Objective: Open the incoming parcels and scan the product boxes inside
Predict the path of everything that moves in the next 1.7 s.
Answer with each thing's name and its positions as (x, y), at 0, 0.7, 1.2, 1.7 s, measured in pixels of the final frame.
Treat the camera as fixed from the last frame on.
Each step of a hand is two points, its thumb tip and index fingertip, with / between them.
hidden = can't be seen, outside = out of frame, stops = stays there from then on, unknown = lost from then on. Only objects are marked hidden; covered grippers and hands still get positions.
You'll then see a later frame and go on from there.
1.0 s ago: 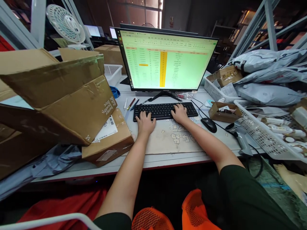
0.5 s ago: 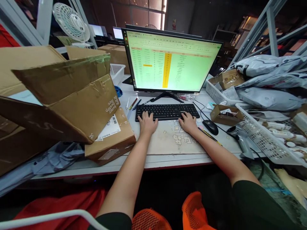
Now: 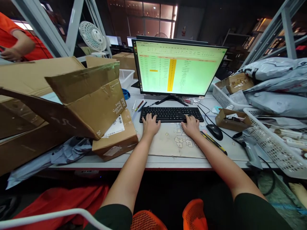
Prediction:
large open cardboard box: (82, 99) (82, 99) (88, 98) hidden
left hand: (160, 121)/(157, 116) (163, 122)/(161, 117) (82, 90)/(50, 79) unknown
right hand: (184, 123)/(186, 117) (185, 122)/(188, 115) (184, 123)/(187, 117) (188, 146)/(182, 129)

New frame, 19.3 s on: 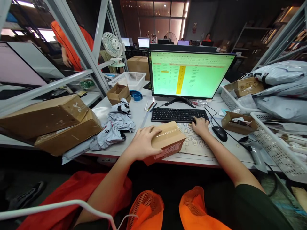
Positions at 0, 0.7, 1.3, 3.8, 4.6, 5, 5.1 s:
small taped cardboard parcel: (165, 142) (153, 140) (150, 140) (149, 143) (147, 139) (148, 140) (147, 142)
yellow and black utility knife: hidden (215, 141) (175, 166) (178, 184) (165, 160) (180, 144) (190, 139)
left hand: (161, 150)/(161, 131) (177, 147)/(168, 132) (153, 155)/(157, 144) (125, 133)/(131, 127) (153, 157)/(151, 141) (154, 159)/(153, 142) (146, 156)/(146, 137)
right hand: (193, 121)/(195, 118) (212, 141)/(215, 138) (176, 166)/(171, 154) (182, 172)/(177, 158) (167, 163)/(163, 151) (181, 143)/(179, 133) (189, 140)/(188, 131)

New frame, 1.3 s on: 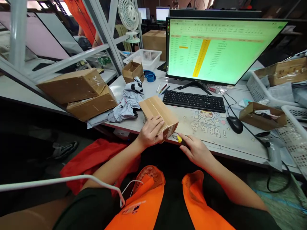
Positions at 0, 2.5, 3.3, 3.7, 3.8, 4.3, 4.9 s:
small taped cardboard parcel: (159, 117) (158, 121) (156, 116) (157, 117) (156, 119) (178, 121) (174, 120)
yellow and black utility knife: (181, 140) (182, 156) (172, 136) (188, 124) (201, 121) (184, 128) (168, 121)
left hand: (161, 132)/(165, 122) (136, 108)/(142, 103) (160, 133)/(160, 118) (161, 135)/(162, 119) (154, 130)/(156, 115) (166, 132)/(164, 122) (167, 131)/(166, 122)
right hand: (181, 145)/(177, 134) (186, 151)/(183, 137) (173, 140)/(171, 130) (189, 126)/(188, 116) (199, 124)/(199, 115) (191, 133)/(187, 122) (178, 123)/(177, 116)

